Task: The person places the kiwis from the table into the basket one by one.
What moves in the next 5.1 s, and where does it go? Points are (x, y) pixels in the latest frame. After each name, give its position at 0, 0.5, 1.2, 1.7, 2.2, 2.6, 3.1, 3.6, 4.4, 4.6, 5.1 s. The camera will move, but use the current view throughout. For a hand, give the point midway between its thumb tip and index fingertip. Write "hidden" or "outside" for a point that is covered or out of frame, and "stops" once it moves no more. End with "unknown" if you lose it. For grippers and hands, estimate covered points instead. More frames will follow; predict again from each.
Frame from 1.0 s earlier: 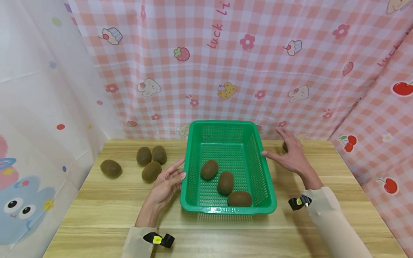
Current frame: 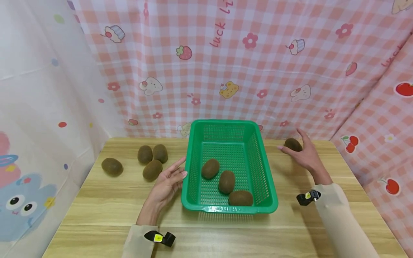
brown kiwi: (294, 146) (294, 146) (293, 146) (293, 146) (294, 147) (295, 145) (294, 144) (293, 144) (291, 144) (290, 143) (283, 142)
right hand: (285, 136) (289, 136) (291, 139) (289, 142) (289, 143) (291, 142) (291, 142) (290, 141) (287, 141) (286, 140) (279, 140)

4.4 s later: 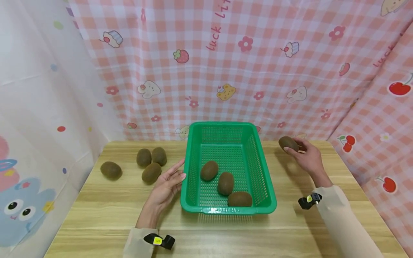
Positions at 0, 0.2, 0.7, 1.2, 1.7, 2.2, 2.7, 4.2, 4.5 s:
brown kiwi: (288, 144) (287, 144) (281, 143) (275, 143) (271, 142) (265, 142) (255, 145) (238, 168) (238, 168)
right hand: (285, 142) (284, 141) (276, 141) (271, 140) (267, 140) (261, 140) (251, 143) (242, 153) (247, 149)

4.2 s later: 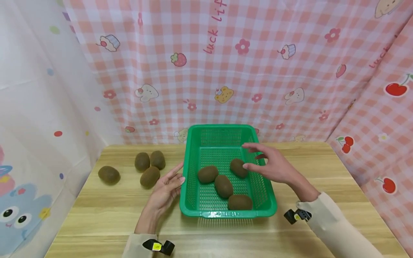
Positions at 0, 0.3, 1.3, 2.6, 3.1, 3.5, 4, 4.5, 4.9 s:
left hand: (184, 168) (184, 169) (184, 169) (184, 170) (181, 171) (174, 167) (164, 160) (153, 157) (140, 156)
right hand: (241, 155) (245, 151) (261, 148) (258, 159) stops

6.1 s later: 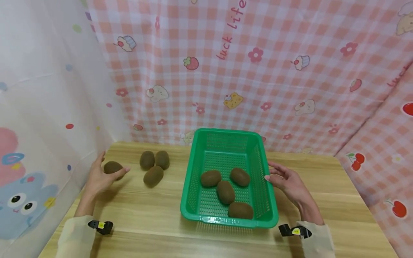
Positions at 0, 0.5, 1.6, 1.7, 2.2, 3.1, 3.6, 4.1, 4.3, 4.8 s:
brown kiwi: (113, 170) (114, 169) (116, 165) (117, 164) (121, 160) (147, 146) (161, 146) (171, 144) (174, 144) (184, 143)
left hand: (119, 157) (119, 162) (123, 158) (123, 158) (126, 153) (151, 142) (167, 143) (176, 141) (179, 141) (190, 140)

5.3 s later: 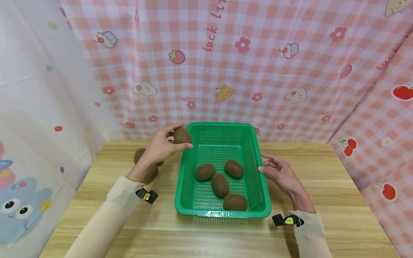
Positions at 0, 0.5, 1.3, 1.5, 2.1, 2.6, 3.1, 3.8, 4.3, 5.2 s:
brown kiwi: (183, 137) (189, 135) (194, 137) (198, 144) (230, 151) stops
left hand: (188, 133) (194, 131) (200, 133) (199, 132) (186, 123) (169, 122) (154, 124) (143, 134) (140, 144) (146, 153)

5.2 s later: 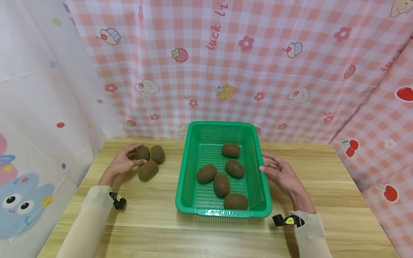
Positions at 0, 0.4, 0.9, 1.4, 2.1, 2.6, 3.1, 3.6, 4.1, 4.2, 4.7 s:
brown kiwi: (142, 155) (143, 155) (141, 153) (136, 150) (145, 146) (151, 140) (155, 135) (163, 133) (170, 132) (172, 131) (179, 130)
left hand: (147, 151) (147, 151) (145, 149) (141, 144) (148, 140) (154, 135) (158, 131) (166, 128) (173, 127) (175, 126) (182, 126)

